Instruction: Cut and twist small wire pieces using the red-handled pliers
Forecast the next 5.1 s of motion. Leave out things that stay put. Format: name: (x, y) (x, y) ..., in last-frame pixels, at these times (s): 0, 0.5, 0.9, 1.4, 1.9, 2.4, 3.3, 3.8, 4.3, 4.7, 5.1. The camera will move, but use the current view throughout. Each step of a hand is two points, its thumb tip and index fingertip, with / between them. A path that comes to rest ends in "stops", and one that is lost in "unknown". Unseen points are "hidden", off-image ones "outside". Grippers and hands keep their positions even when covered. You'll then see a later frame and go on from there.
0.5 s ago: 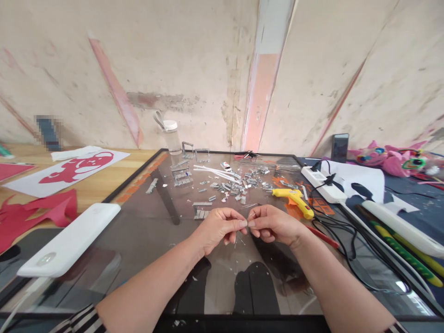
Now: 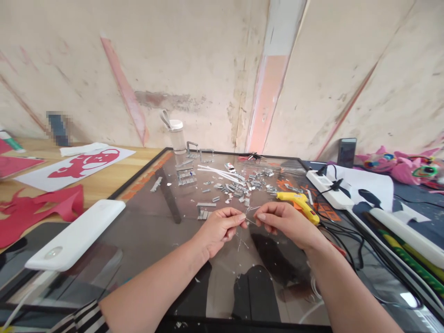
thin bent silver wire piece: (250, 216) (247, 215) (246, 215) (245, 214) (241, 212) stops
left hand: (247, 216)/(243, 220) (244, 213)/(239, 218) (244, 213)/(239, 218) (244, 211)/(239, 217) (241, 211)/(235, 216) (239, 213)/(235, 215) (242, 211)/(238, 216) stops
right hand: (257, 216)/(257, 221) (258, 221)/(252, 224) (257, 225)/(249, 224) (251, 218)/(253, 226) (255, 217)/(241, 216) (247, 220)/(241, 216) (247, 214)/(248, 223) (247, 211)/(247, 220) (255, 217)/(244, 212) (253, 218)/(241, 215) (246, 215)/(245, 220)

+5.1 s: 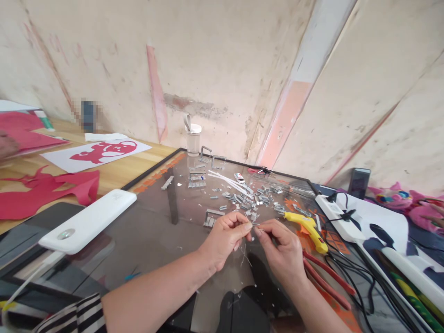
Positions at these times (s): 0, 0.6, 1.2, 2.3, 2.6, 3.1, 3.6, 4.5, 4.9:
left hand: (254, 223)/(250, 230) (251, 219)/(248, 226) (260, 217)/(255, 224) (254, 220)/(253, 227) (250, 210)/(246, 217) (252, 215)/(247, 221) (253, 215)/(250, 222) (254, 219)/(250, 226) (255, 223)/(249, 224)
right hand: (258, 231)/(256, 236) (262, 224)/(260, 224) (267, 229)/(260, 220) (258, 224)/(256, 234) (268, 220)/(264, 212) (263, 229)/(255, 221) (265, 230)/(255, 222) (264, 228)/(256, 226) (265, 230)/(257, 227)

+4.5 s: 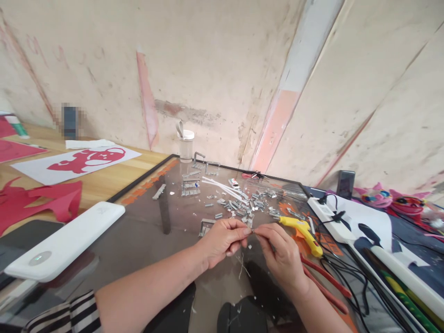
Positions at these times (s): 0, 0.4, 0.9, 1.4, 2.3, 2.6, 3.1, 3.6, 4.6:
left hand: (252, 228)/(247, 235) (252, 232)/(247, 233) (255, 228)/(256, 238) (255, 233)/(251, 233) (251, 225)/(255, 237) (251, 227)/(253, 236) (253, 230)/(255, 241) (260, 240)/(257, 256) (259, 244)/(258, 257)
right hand: (262, 236)/(254, 235) (262, 239)/(255, 236) (266, 240)/(257, 236) (264, 238)/(258, 237) (264, 242)/(253, 238) (261, 239)/(255, 238) (257, 238)/(258, 245) (258, 236)/(259, 243) (258, 234)/(257, 237)

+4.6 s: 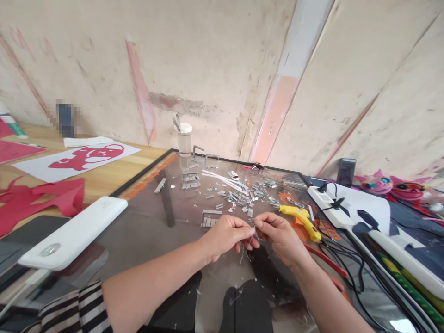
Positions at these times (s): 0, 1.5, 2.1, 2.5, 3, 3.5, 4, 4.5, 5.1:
thin bent silver wire piece: (254, 227) (253, 225) (253, 225) (251, 223) (250, 228) (250, 224) (250, 223) (248, 221) (250, 218)
left hand: (258, 231)/(257, 242) (255, 228)/(253, 237) (257, 226)/(251, 236) (254, 221)/(249, 234) (255, 225)/(249, 233) (254, 225)/(248, 233) (254, 223)/(250, 233) (250, 221)/(246, 230) (251, 218)/(253, 222)
right hand: (257, 221)/(257, 225) (257, 219)/(258, 225) (261, 218)/(258, 223) (251, 228)/(256, 225) (253, 230)/(252, 224) (253, 221)/(252, 223) stops

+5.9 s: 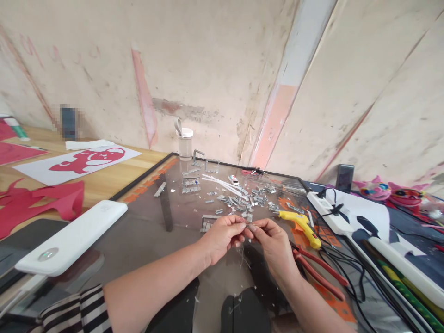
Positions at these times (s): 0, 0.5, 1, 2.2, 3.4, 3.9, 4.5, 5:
left hand: (248, 226)/(247, 226) (250, 223)/(246, 226) (249, 222)/(246, 224) (247, 223)/(244, 225) (243, 226)/(247, 230) (246, 225)/(250, 231) (248, 227)/(248, 234) (252, 233)/(249, 237)
right hand: (251, 225)/(253, 228) (254, 227)/(251, 237) (252, 230)/(249, 236) (255, 223)/(249, 228) (250, 228)/(254, 237) (249, 230)/(251, 236) (253, 226)/(253, 222) (253, 228)/(254, 232)

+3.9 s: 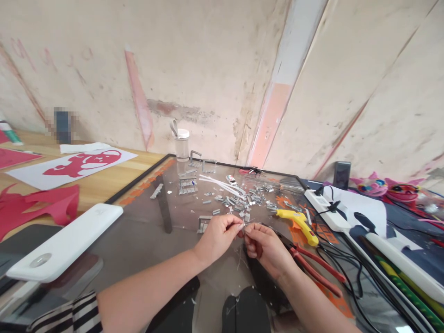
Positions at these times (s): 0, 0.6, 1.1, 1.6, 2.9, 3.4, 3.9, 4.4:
thin bent silver wire piece: (244, 226) (245, 223) (247, 230) (249, 238) (249, 241) (249, 239) (249, 235) (248, 231)
left hand: (243, 225)/(246, 230) (244, 227)/(245, 233) (249, 233)/(245, 237) (248, 243)/(246, 242) (253, 246)/(249, 247) (252, 244)/(249, 248) (252, 240)/(248, 242) (249, 232)/(248, 236)
right hand: (246, 230)/(248, 236) (249, 225)/(250, 222) (249, 228)/(251, 231) (251, 237)/(252, 242) (253, 240)/(254, 246) (253, 238)/(254, 246) (254, 234)/(253, 232) (248, 235)/(252, 244)

